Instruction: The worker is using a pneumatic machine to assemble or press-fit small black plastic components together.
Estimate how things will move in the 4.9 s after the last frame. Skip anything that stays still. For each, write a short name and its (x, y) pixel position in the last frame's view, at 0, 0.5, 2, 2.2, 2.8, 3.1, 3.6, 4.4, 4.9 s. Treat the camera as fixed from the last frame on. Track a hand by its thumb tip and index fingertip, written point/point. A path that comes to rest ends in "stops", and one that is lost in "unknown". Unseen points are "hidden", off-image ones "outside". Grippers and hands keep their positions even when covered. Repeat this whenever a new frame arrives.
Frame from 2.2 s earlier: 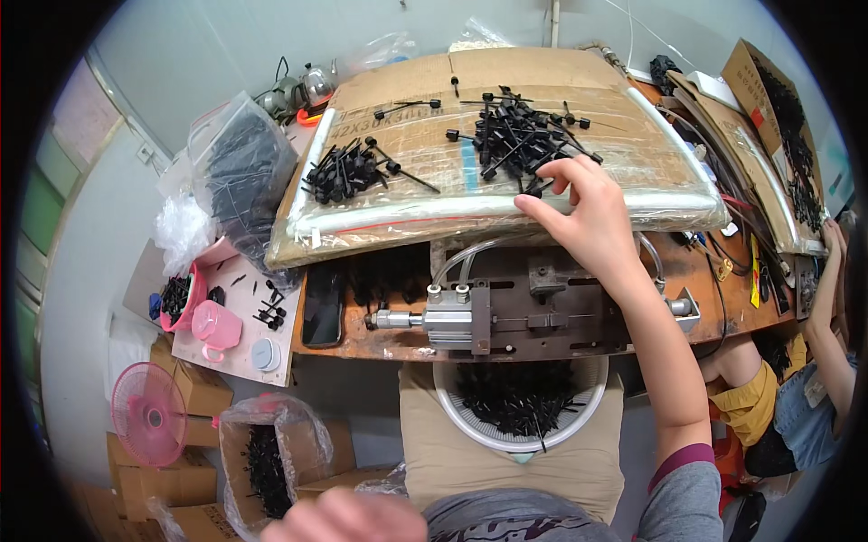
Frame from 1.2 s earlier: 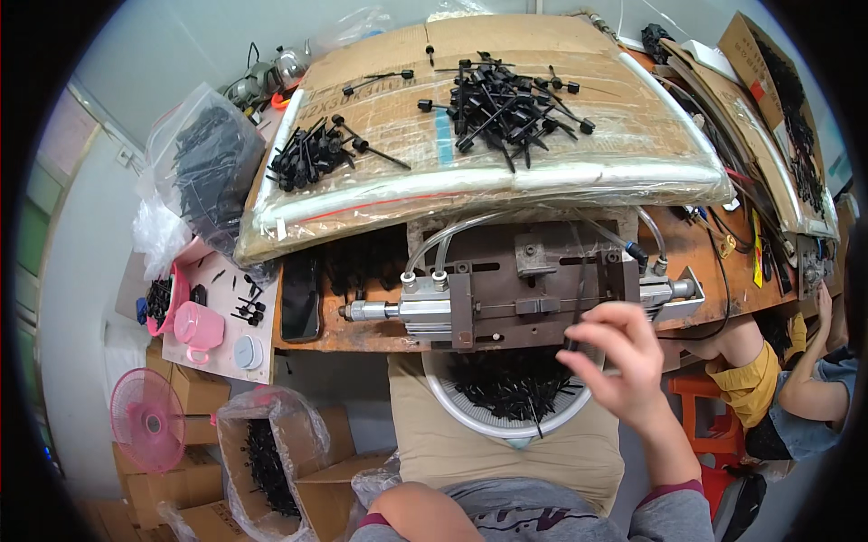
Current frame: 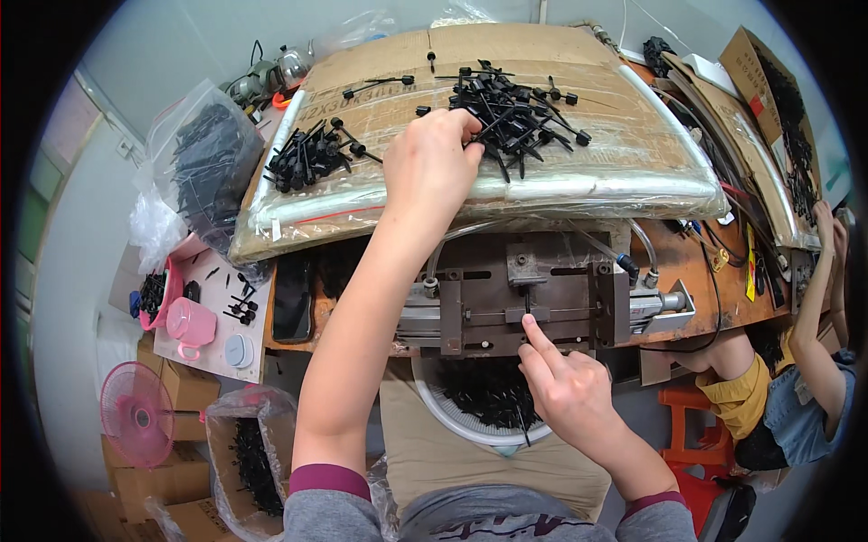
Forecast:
black plastic wand with cap: (473, 137) (450, 187) (528, 302) (527, 298) (525, 309) hidden hidden hidden hidden
black plastic wand with cap: hidden hidden (537, 133) (540, 109) (621, 244) (535, 330) (527, 305) hidden hidden
black plastic wand with cap: hidden hidden hidden hidden hidden hidden (508, 127) (530, 319) (526, 301)
black plastic wand with cap: hidden hidden hidden hidden hidden hidden hidden (556, 143) (579, 170)
left hand: (473, 148)/(470, 130) (469, 180)/(459, 170) (531, 370)/(531, 351) (528, 368)/(529, 351) (531, 358)/(530, 330) (500, 148)/(485, 128) (502, 134)/(493, 127) (539, 358)/(527, 340) (529, 370)/(529, 351)
right hand: (533, 370)/(533, 355) (534, 344)/(541, 318) (541, 144)/(536, 119) (549, 118)/(552, 105) (607, 294)/(612, 257) (543, 379)/(545, 362) (537, 370)/(534, 357) (558, 147)/(551, 124) (570, 182)/(570, 160)

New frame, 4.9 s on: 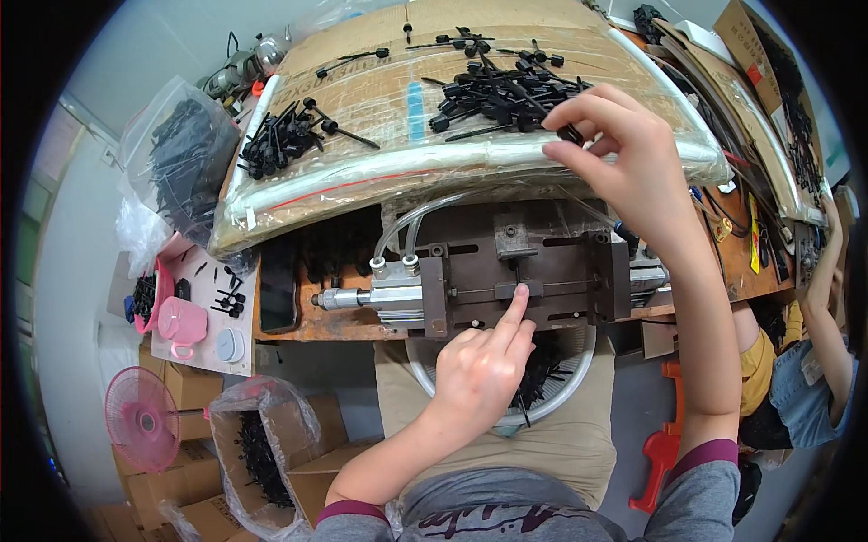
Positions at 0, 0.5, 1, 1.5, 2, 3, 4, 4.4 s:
black plastic wand with cap: (567, 131) (564, 283) (516, 276) (525, 279) hidden hidden hidden hidden
black plastic wand with cap: hidden hidden hidden (484, 170) (519, 281) hidden hidden hidden
black plastic wand with cap: hidden hidden hidden hidden hidden (553, 294) (520, 278) (519, 296)
left hand: (524, 349)/(523, 329) (528, 309)/(521, 283) (493, 127)/(497, 114) (500, 263)/(512, 228) (521, 355)/(523, 336) (561, 359)/(549, 315) (520, 352)/(522, 331) (531, 362)/(537, 335)
right hand: (557, 145)/(557, 121) (564, 334)/(571, 308) (532, 347)/(531, 334) (552, 272)/(565, 252) (550, 104)/(532, 89) (558, 335)/(557, 308) (584, 337)/(591, 318) (571, 341)/(586, 332)

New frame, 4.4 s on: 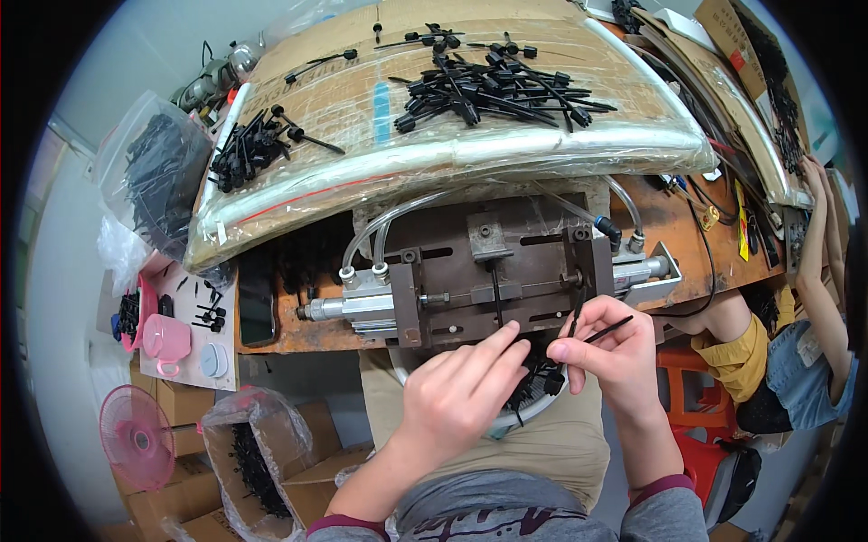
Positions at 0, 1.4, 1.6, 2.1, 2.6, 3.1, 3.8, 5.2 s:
black plastic wand with cap: (498, 298) (513, 463) (516, 462) (515, 441) hidden hidden (526, 467) (243, 325)
black plastic wand with cap: (571, 332) (542, 378) (542, 380) (522, 359) (498, 287) (497, 282) hidden hidden
black plastic wand with cap: (601, 333) (591, 333) (596, 341) (583, 335) (591, 351) (586, 361) (559, 367) (202, 228)
left hand: (514, 366)/(518, 338) (512, 436)/(525, 414) (511, 436)/(524, 414) (501, 417)/(510, 393) (502, 366)/(505, 341) (503, 356)/(503, 330) (534, 437)/(552, 410) (232, 259)/(204, 243)
right hand: (553, 344)/(569, 333) (557, 330)/(541, 337) (557, 337)/(547, 342) (550, 340)/(539, 334) (580, 356)/(576, 341) (571, 367)/(577, 361) (569, 343)/(554, 347) (274, 138)/(287, 137)

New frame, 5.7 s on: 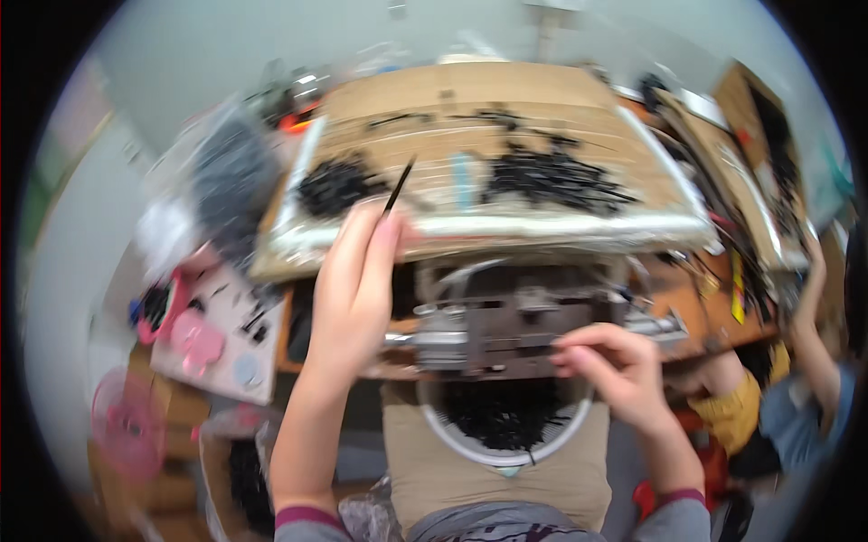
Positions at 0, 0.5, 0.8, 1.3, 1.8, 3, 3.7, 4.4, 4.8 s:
black plastic wand with cap: (396, 192) (577, 416) (588, 416) (595, 441) (584, 430) hidden hidden hidden hidden
black plastic wand with cap: hidden hidden hidden hidden hidden hidden (611, 198) (549, 361) (536, 333)
black plastic wand with cap: hidden hidden hidden hidden hidden hidden (533, 188) (523, 300) (516, 349)
left hand: (399, 224)/(414, 232) (568, 416)/(563, 436) (566, 424)/(569, 412) (567, 468)/(583, 444) (568, 459)/(579, 440) (476, 170)/(473, 154) (544, 202)/(532, 179) (518, 358)/(528, 328) (518, 407)/(523, 379)
right hand: (576, 351)/(564, 341) (594, 400)/(580, 387) (626, 400)/(614, 388) (628, 403)/(612, 400) (609, 392)/(601, 396) (610, 379)/(603, 375) (625, 210)/(625, 194) (548, 405)/(555, 387) (538, 391)/(541, 376)

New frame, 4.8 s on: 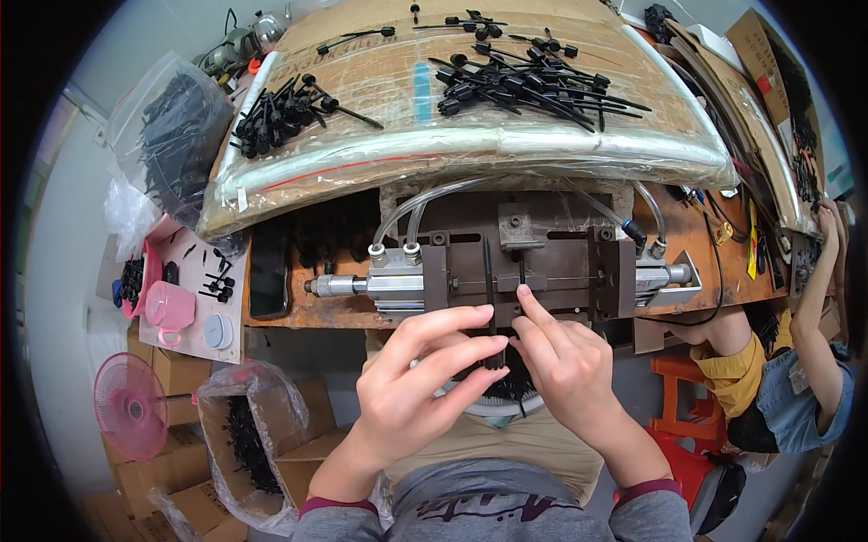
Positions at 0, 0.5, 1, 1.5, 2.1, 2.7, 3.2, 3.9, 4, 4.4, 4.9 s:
black plastic wand with cap: (490, 298) (503, 322) (512, 325) (521, 346) (539, 354) (540, 357) (534, 361) (526, 347) (520, 332) (523, 272) (523, 267)
left hand: (493, 370)/(496, 339) (491, 386)/(498, 365) (496, 395)/(506, 373) (499, 406)/(513, 388) (521, 428)/(520, 407) (519, 429)/(519, 409) (515, 429)/(514, 406) (513, 414)/(510, 390) (516, 397)/(512, 373) (525, 345)/(523, 327) (528, 341)/(527, 327)
right hand: (524, 343)/(527, 326) (529, 345)/(528, 327) (573, 239)/(570, 225) (521, 314)/(506, 314) (559, 307)/(524, 322) (562, 314)/(525, 329) (554, 328)/(521, 338) (523, 353)/(511, 358) (549, 304)/(544, 300) (551, 105)/(554, 87) (572, 92)/(578, 83)

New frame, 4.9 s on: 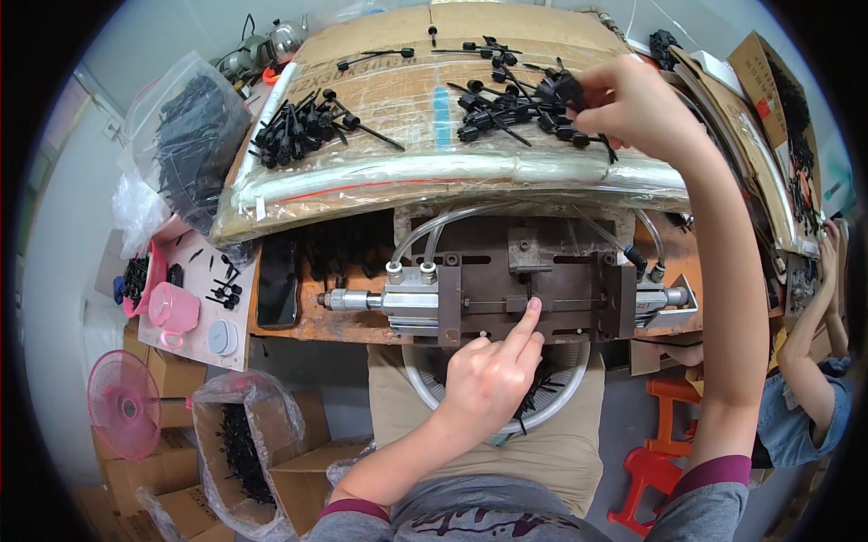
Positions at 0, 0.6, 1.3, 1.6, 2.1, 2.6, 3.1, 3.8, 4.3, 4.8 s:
black plastic wand with cap: (559, 92) (531, 328) (529, 296) (527, 295) (501, 412) (537, 403) (541, 384) (463, 369) (477, 382) (482, 413)
black plastic wand with cap: (568, 89) (570, 334) (615, 353) (602, 360) (568, 377) (527, 299) (528, 292) hidden hidden hidden
black plastic wand with cap: (576, 99) (577, 341) (624, 359) (615, 365) (585, 392) (605, 370) (594, 345) (526, 293) (528, 291) hidden
left hand: (531, 360)/(531, 346) (547, 380)/(551, 342) (526, 363)/(529, 344) (530, 367)/(532, 346) (542, 436)/(543, 393) (521, 370)/(528, 350) (526, 364)/(528, 346) (467, 383)/(498, 383) (474, 382)/(506, 398) (482, 405)/(512, 422)
right hand: (582, 124)/(587, 115) (573, 354)/(566, 310) (604, 345)/(607, 327) (588, 360)/(600, 345) (559, 390)/(562, 380) (553, 413)/(602, 355) (577, 383)/(594, 362) (534, 367)/(533, 346) (538, 367)/(535, 348) (485, 363)/(477, 360)

